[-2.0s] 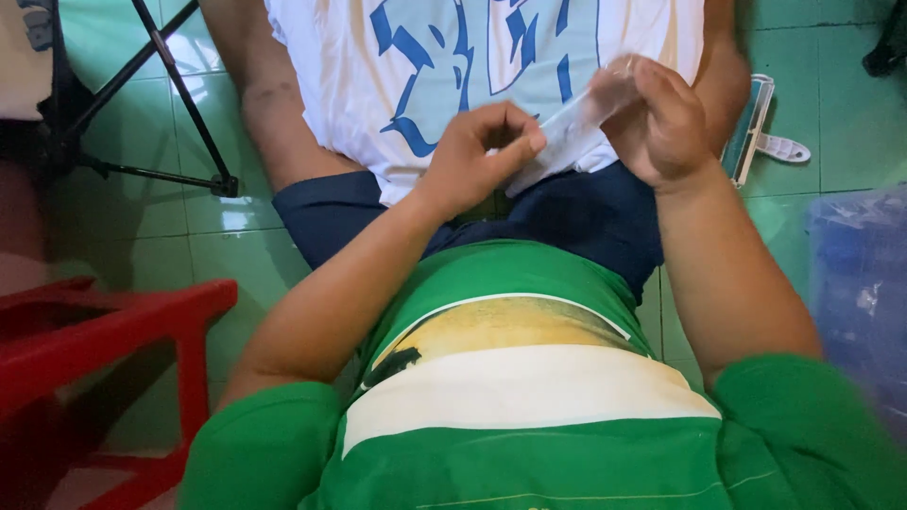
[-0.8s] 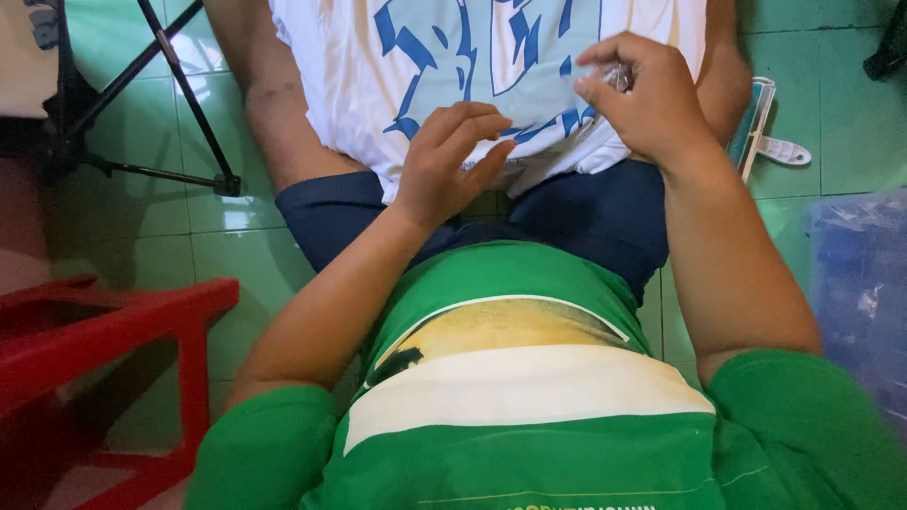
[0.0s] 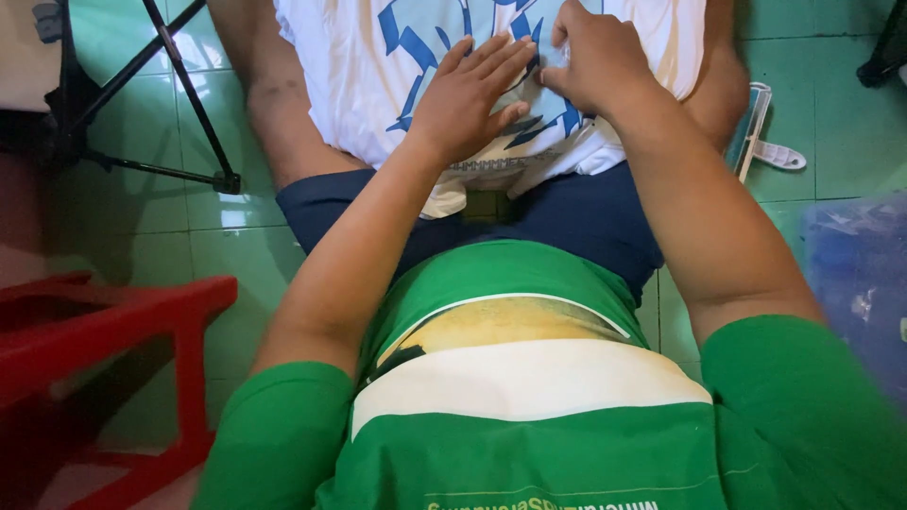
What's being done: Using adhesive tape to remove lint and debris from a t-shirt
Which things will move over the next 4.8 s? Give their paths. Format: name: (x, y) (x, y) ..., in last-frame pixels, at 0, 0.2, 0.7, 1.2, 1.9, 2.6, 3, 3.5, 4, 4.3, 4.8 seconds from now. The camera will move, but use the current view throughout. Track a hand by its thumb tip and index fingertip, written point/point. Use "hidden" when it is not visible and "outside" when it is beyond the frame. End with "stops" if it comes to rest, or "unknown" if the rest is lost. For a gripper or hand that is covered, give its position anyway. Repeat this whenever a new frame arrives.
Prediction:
clear adhesive tape: (563, 51) (566, 46) (568, 44) (552, 76) (567, 89) (640, 44) (568, 40) (605, 35) (622, 38) (597, 39) (636, 40)
white t-shirt with blue lettering: (489, 68) (490, 69) (493, 70) (493, 79) (490, 80) (490, 77) (490, 77) (488, 80) (490, 80) (486, 87) (486, 89)
left hand: (526, 104)/(537, 51) (521, 74)/(534, 46) (541, 94)/(558, 38) (533, 84)/(557, 38) (520, 80)/(555, 43) (538, 111)/(549, 32) (536, 117)/(545, 34) (538, 123)/(546, 31) (536, 130)/(555, 67) (525, 151)/(550, 103) (538, 150)/(556, 98)
right hand: (540, 73)/(562, 43) (538, 76)/(576, 45) (545, 74)/(575, 56) (552, 72)/(556, 78) (565, 85)/(557, 85) (639, 22)/outside (544, 69)/(555, 32) (579, 31)/(590, 13) (617, 3)/outside (606, 6)/(623, 10) (646, 1)/(642, 24)

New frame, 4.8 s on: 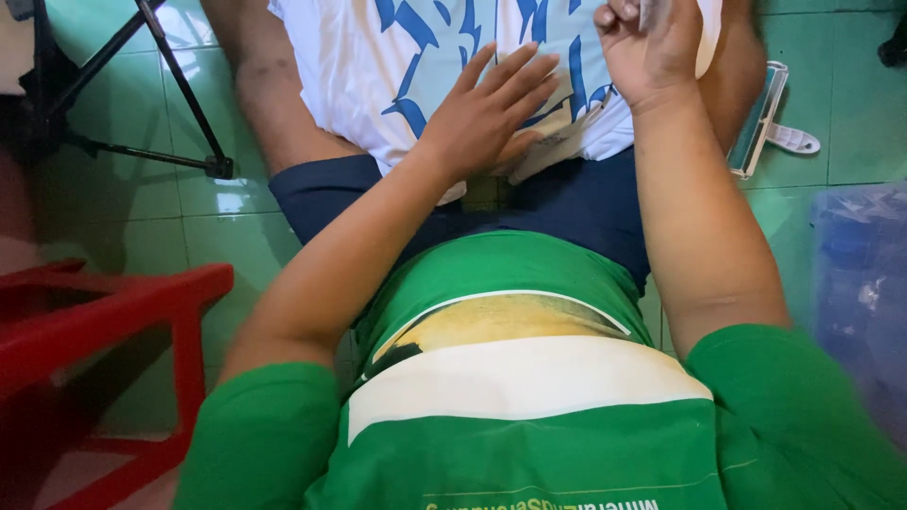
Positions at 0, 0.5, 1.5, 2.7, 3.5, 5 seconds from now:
clear adhesive tape: (648, 14) (619, 13) (579, 87) (583, 130) (595, 56) (562, 76)
left hand: (541, 133)/(561, 78) (546, 89)/(557, 5) (546, 104)/outside stops
right hand: outside (581, 28)/(602, 17) (579, 98)/(570, 76) (582, 144)/(578, 125) (568, 53)/(574, 39) (552, 68)/(552, 72)

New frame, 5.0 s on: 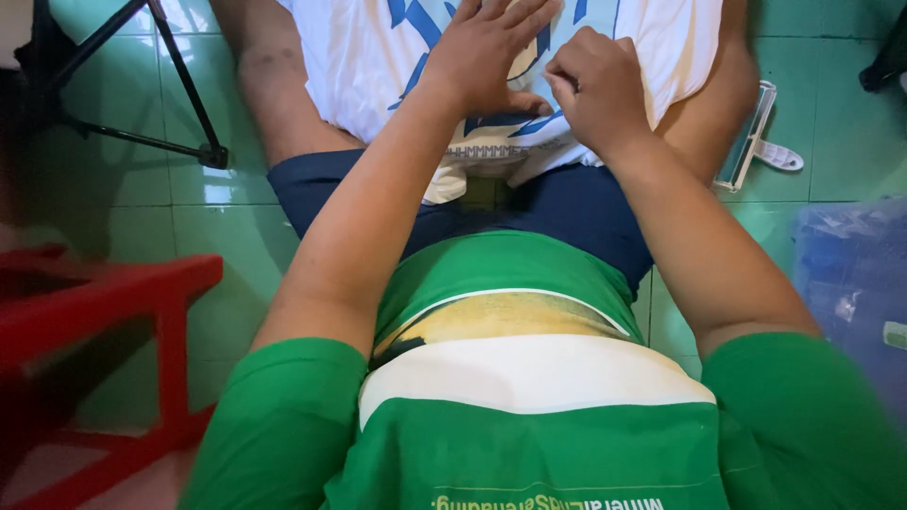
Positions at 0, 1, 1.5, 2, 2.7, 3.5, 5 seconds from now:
clear adhesive tape: (567, 82) (530, 95) (541, 134) (554, 150) (608, 65) (578, 67) (580, 43)
left hand: (548, 110)/(559, 4) (524, 141)/(525, 150) (521, 170)/(511, 166) (527, 156)/(529, 172) (468, 78)/(456, 59) (544, 107)/(558, 13) (545, 111)/(557, 6)
right hand: (557, 74)/(557, 77) (559, 78)/(573, 54) (527, 157)/(525, 126) (527, 160)/(540, 159) (597, 64)/(598, 72) (565, 67)/(569, 72) (573, 40)/(575, 50)

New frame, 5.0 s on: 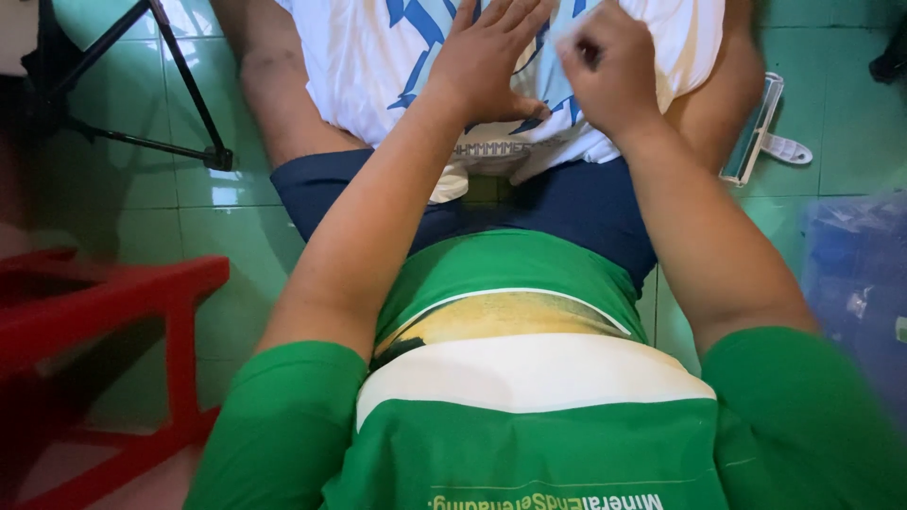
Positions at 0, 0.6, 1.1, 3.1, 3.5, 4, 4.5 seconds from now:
clear adhesive tape: (578, 40) (572, 36) hidden (565, 25) (567, 25) (569, 35) hidden
right hand: (572, 37)/(573, 47) (560, 35)/(569, 42) outside (559, 24)/(569, 42) (557, 30)/(566, 36) (562, 35)/(569, 44) outside

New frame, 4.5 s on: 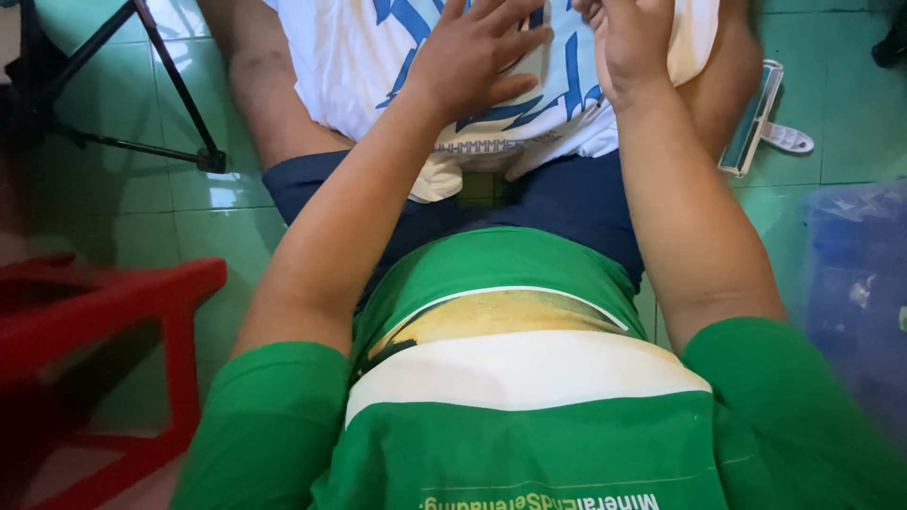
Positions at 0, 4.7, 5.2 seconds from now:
left hand: (532, 79)/(546, 33) (534, 173)/(536, 159) (531, 91)/(524, 92)

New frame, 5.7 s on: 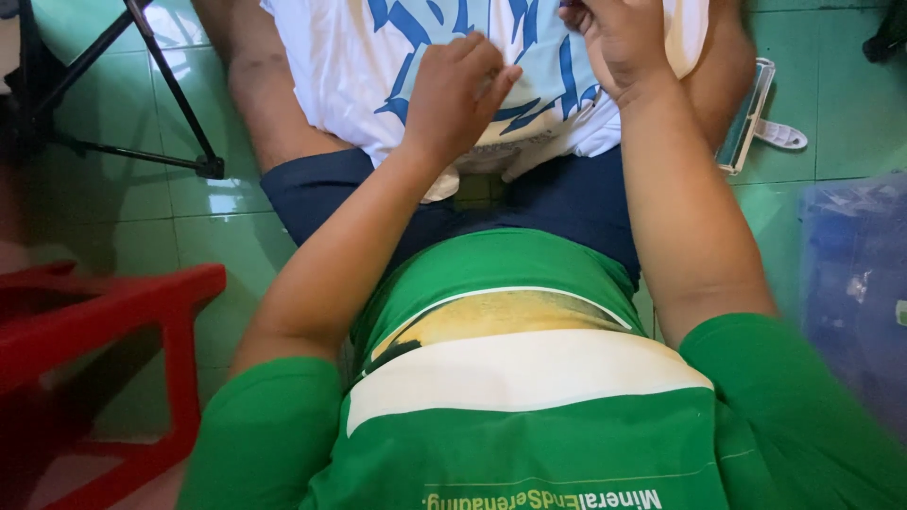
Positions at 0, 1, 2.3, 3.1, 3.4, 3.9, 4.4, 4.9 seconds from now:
clear adhesive tape: hidden (548, 57) (529, 41) (528, 69) (548, 78) (595, 57) (551, 74) (606, 8)
white t-shirt with blue lettering: (485, 68) (486, 41) (482, 51) (482, 51) (482, 51) (482, 50) (482, 54) (483, 58)
left hand: (513, 69)/(494, 79) (542, 100)/outside (528, 85)/(507, 32) (513, 69)/(516, 76) (538, 90)/(533, 86) (532, 106)/(563, 16) (533, 89)/(562, 14) (532, 102)/(561, 12)

